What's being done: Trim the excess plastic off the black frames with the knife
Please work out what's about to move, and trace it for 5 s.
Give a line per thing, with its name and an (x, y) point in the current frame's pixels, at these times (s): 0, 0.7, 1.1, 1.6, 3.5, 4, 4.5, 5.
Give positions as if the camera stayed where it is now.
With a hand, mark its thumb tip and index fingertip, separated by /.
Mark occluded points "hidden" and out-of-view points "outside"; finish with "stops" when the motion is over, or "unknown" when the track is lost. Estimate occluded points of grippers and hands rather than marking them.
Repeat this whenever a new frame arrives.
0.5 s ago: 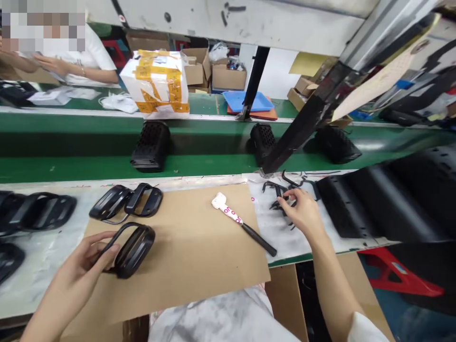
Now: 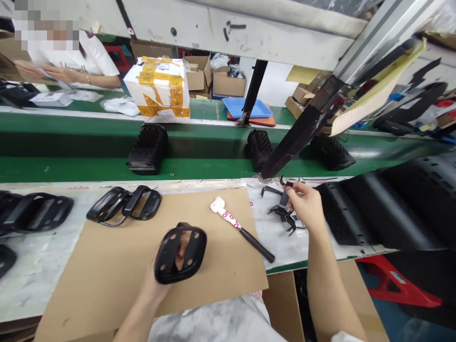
black plastic frame with handle: (166, 247) (210, 239) (214, 240) (217, 235) (220, 238) (220, 233) (210, 219) (203, 208)
curved black plastic strip: (284, 197) (213, 229) (214, 236) (211, 236) hidden hidden hidden hidden
right hand: (282, 187)/(281, 189) (223, 219)/(220, 217) (219, 220)/(220, 219) (221, 216)/(216, 211) (224, 247)/(216, 211) unknown

